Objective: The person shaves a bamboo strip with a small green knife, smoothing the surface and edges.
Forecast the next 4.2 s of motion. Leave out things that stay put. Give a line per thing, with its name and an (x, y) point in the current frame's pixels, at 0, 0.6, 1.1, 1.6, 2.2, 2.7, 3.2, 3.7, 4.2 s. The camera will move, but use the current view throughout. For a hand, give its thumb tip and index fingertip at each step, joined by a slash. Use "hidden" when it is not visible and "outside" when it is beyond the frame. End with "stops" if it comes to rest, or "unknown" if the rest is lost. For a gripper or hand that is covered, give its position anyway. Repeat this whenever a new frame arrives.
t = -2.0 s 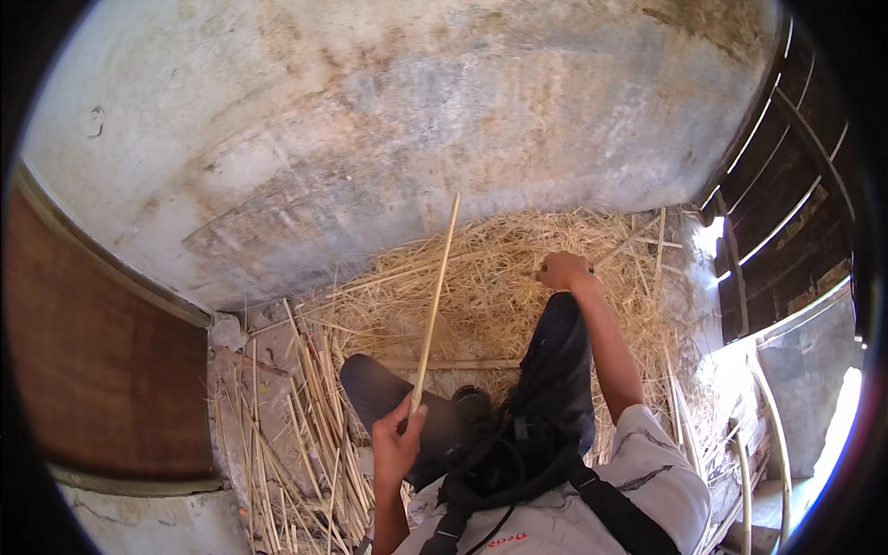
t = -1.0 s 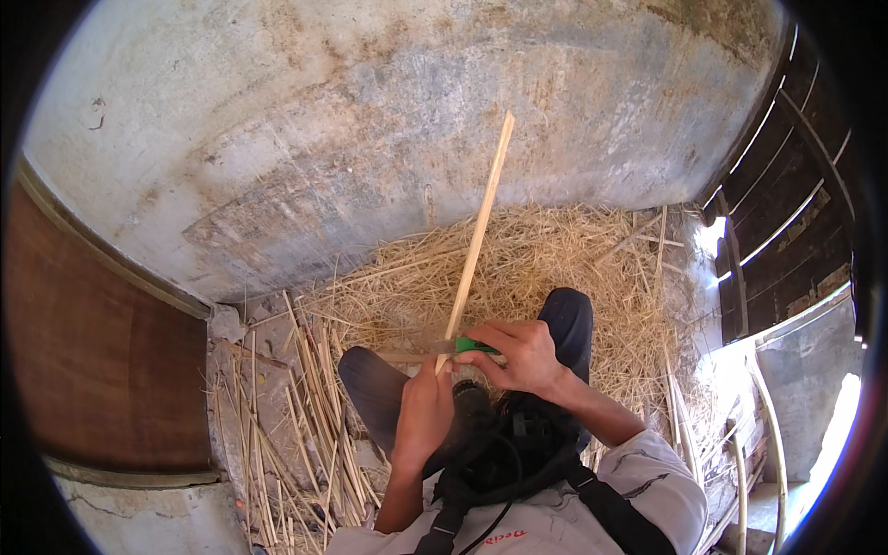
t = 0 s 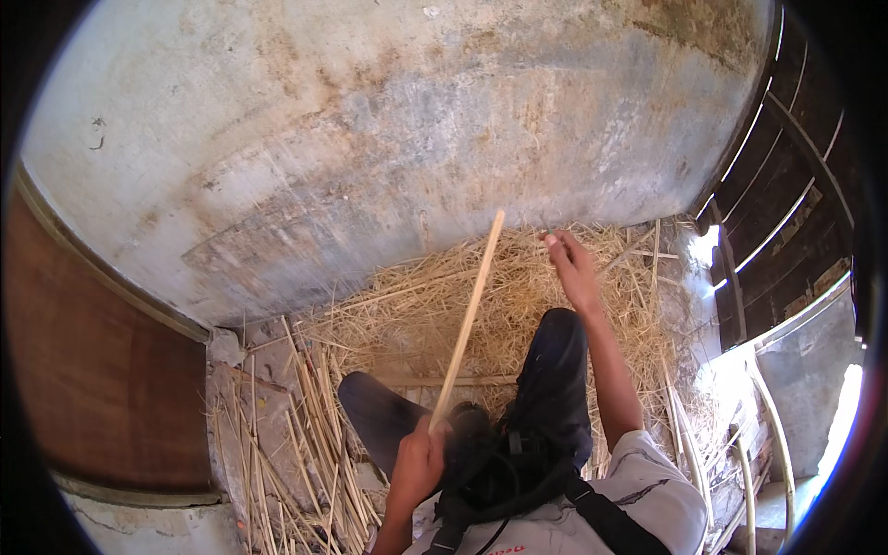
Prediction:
long flat bamboo strip: (465, 330) (488, 303) (478, 293) (477, 280) (473, 283) (462, 301) (461, 330) (476, 305) (458, 302)
small green utility knife: (559, 246) (533, 283) (535, 297) (476, 378) (476, 370) (485, 320) (552, 237) (510, 302) (504, 344)
left hand: (439, 426)/(444, 429) (441, 411)/(453, 427) (434, 403)/(453, 422) (446, 395)/(457, 402) (446, 387)/(455, 408) (441, 407)/(445, 424) (433, 424)/(437, 443) (438, 403)/(445, 427) (426, 403)/(432, 419)
right hand: (548, 239)/(542, 239) (502, 284)/(496, 286) (519, 311)/(514, 297) (469, 393)/(469, 365) (470, 382)/(472, 357) (482, 329)/(483, 313) (542, 231)/(541, 227) (495, 296)/(477, 292) (490, 350)/(512, 339)

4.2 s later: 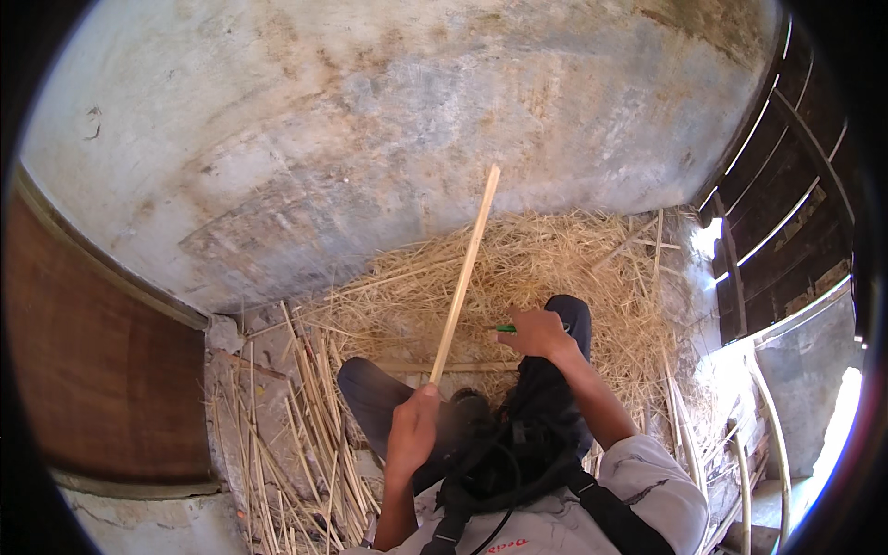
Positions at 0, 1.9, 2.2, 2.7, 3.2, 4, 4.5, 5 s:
long flat bamboo strip: (462, 284) (484, 261) (485, 261) (485, 279) (473, 277) (474, 303) (474, 312) (464, 282)
small green utility knife: (508, 329) (482, 363) (485, 358) (510, 311) (499, 310) (529, 244) (564, 235) (490, 323)
left hand: (428, 389)/(434, 405) (451, 377)/(447, 367) (451, 374)/(451, 369) (454, 387)/(455, 383) (445, 391)/(449, 388) (444, 406)/(449, 405) (439, 418)/(447, 415) (430, 389)/(453, 402)
right hand: (493, 335)/(515, 324) (473, 376)/(480, 355) (476, 372)/(484, 351) (500, 321)/(510, 305) (490, 321)/(498, 301) (517, 247)/(524, 236) (543, 229)/(546, 229) (482, 333)/(486, 315)

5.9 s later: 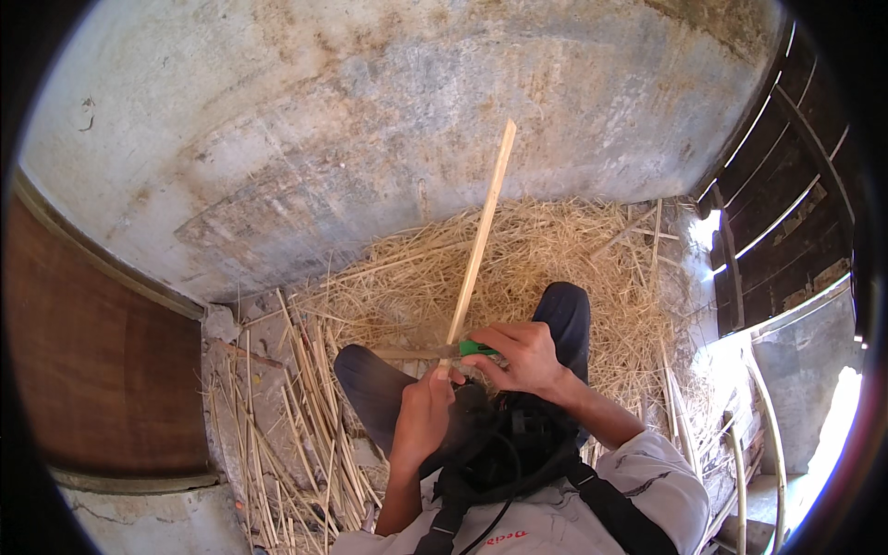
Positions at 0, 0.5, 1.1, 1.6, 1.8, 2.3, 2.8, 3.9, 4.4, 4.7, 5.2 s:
long flat bamboo strip: (476, 258) (473, 258) (465, 277) (455, 284) (463, 297) (467, 311) (467, 321) (480, 273) (494, 278) (495, 279) (474, 269)
small green utility knife: (473, 348) (479, 328) (490, 290) (487, 270) (511, 231) (526, 211) (568, 195) (536, 277) (533, 280) (536, 277) (507, 306)
left hand: (440, 369)/(457, 383) (439, 371)/(452, 386) (432, 385)/(447, 404) (429, 392)/(442, 405) (432, 402)/(443, 414) (434, 405)/(447, 419) (427, 421)/(440, 432) (449, 385)/(439, 375) (461, 382)/(445, 382) (462, 385)/(448, 377) (444, 376)/(434, 358)
right hand: (468, 359)/(475, 338) (475, 339)/(484, 321) (482, 300)/(492, 284) (480, 280)/(487, 262) (500, 232)/(507, 227) (517, 213)/(524, 209) (556, 190)/(558, 193) (507, 280)/(490, 263) (494, 287)/(480, 274) (501, 280)/(487, 269) (496, 319)/(495, 302)

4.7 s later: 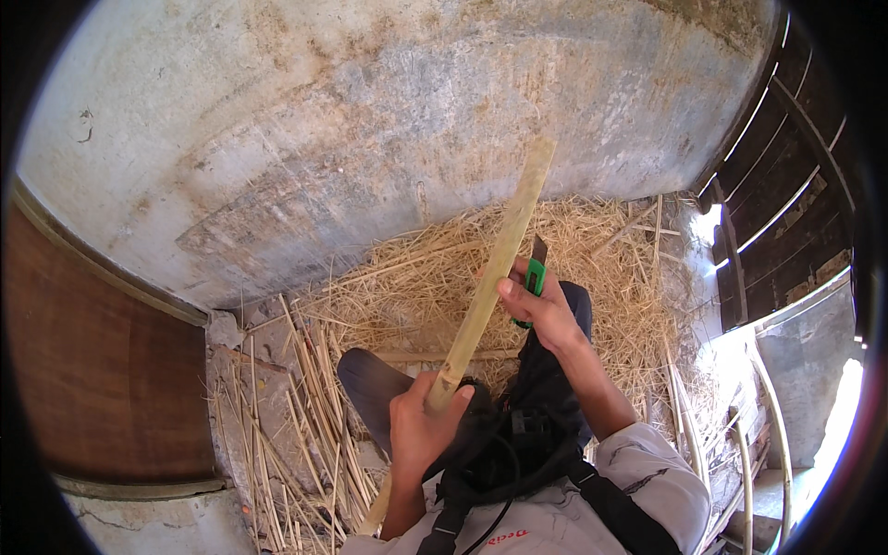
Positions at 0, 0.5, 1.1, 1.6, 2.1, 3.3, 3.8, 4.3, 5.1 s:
long flat bamboo strip: (493, 280) (472, 271) (480, 262) (482, 272) (479, 261) (469, 299) (469, 310) (468, 307) (444, 293)
small green utility knife: (534, 277) (505, 307) (488, 336) (490, 340) (486, 343) (519, 252) (537, 217) (536, 215) (548, 241)
left hand: (463, 387)/(449, 380) (445, 379)/(435, 360) (450, 376)/(443, 356) (453, 387)/(447, 370) (448, 383)/(447, 365) (438, 408)/(440, 397) (439, 417)/(440, 406) (439, 415)/(439, 404) (419, 398)/(434, 401)
right hand: (498, 282)/(485, 271) (494, 320)/(494, 303) (478, 347)/(486, 330) (481, 352)/(487, 333) (474, 357)/(485, 335) (506, 256)/(514, 248) (524, 217)/(529, 213) (525, 214)/(528, 209) (535, 236)/(526, 235)

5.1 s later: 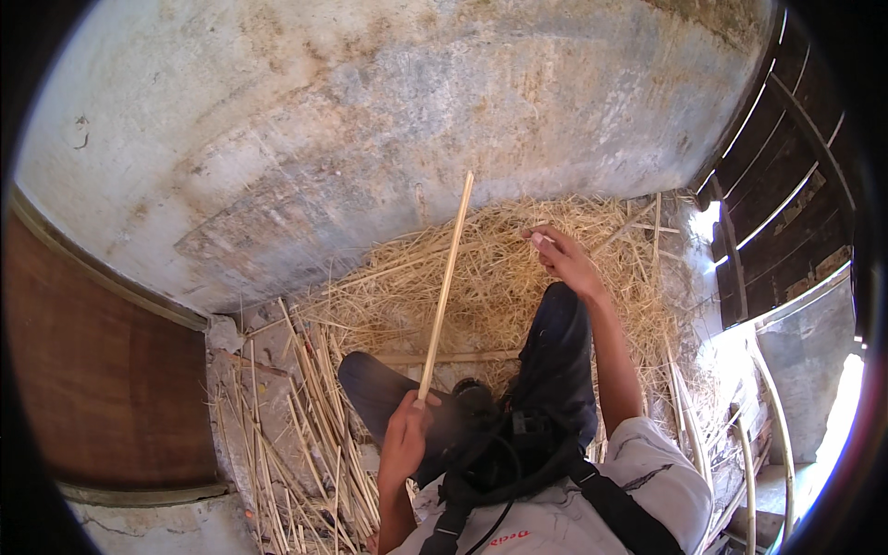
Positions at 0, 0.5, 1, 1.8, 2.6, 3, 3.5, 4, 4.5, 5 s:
long flat bamboo strip: (444, 296) (488, 280) (497, 275) (474, 260) (467, 271) (467, 285) (460, 292) (463, 320) (440, 283) (458, 261)
small green utility knife: (548, 241) (527, 262) (540, 261) (475, 356) (482, 327) (492, 289) (496, 254) (541, 194) (507, 284) (461, 358)
left hand: (421, 402)/(436, 404) (439, 390)/(461, 408) (453, 391)/(469, 407) (448, 381)/(456, 386) (441, 391)/(450, 402) (442, 402)/(449, 413) (437, 404)/(444, 418) (432, 426)/(438, 431) (425, 391)/(431, 398) (439, 383)/(443, 385)
right hand: (535, 237)/(526, 236) (494, 262)/(492, 270) (505, 258)/(499, 262) (472, 368)/(477, 347) (479, 337)/(485, 316) (488, 302)/(495, 283) (486, 266)/(495, 246) (533, 193)/(539, 195) (489, 292)/(496, 288) (455, 373)/(458, 351)

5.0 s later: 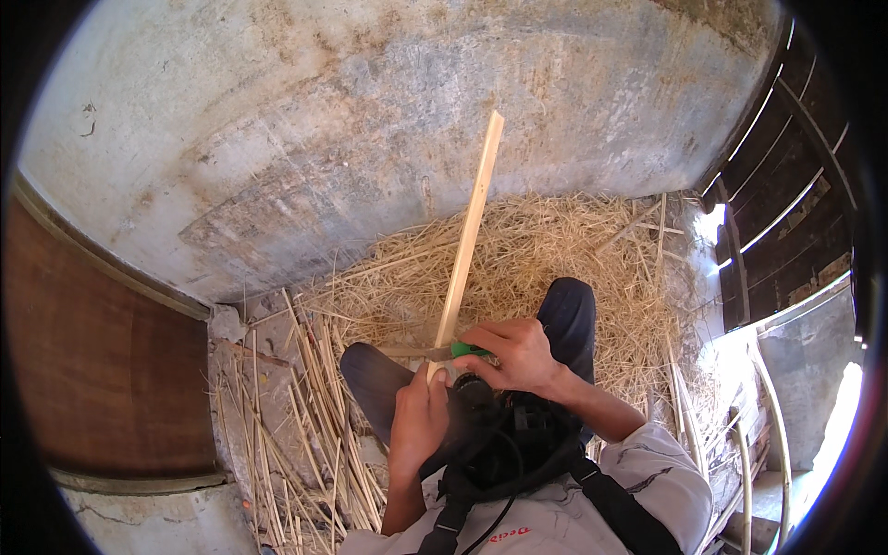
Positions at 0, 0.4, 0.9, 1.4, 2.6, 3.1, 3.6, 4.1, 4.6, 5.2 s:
long flat bamboo strip: (463, 253) (465, 254) (472, 288) (426, 279) (524, 234) (515, 235) (509, 235) (506, 239) (502, 256) (492, 292)
small green utility knife: (463, 350) (466, 340) (502, 262) (550, 221) (526, 332) (523, 329) (522, 323) (525, 306) (538, 277) (570, 213)
left hand: (441, 374)/(445, 377) (439, 375)/(444, 382) (447, 397)/(451, 408) (422, 398)/(428, 412) (486, 351)/(489, 360) (481, 352)/(483, 367) (473, 360)/(477, 373) (470, 365)/(473, 379) (466, 374)/(470, 392) (456, 402)/(460, 412)
right hand: (457, 365)/(461, 343) (457, 354)/(466, 336) (492, 269)/(503, 257) (539, 212)/(529, 221) (522, 346)/(525, 324) (520, 338)/(527, 322) (515, 334)/(525, 317) (521, 316)/(528, 299) (530, 285)/(538, 272) (562, 211)/(565, 204)

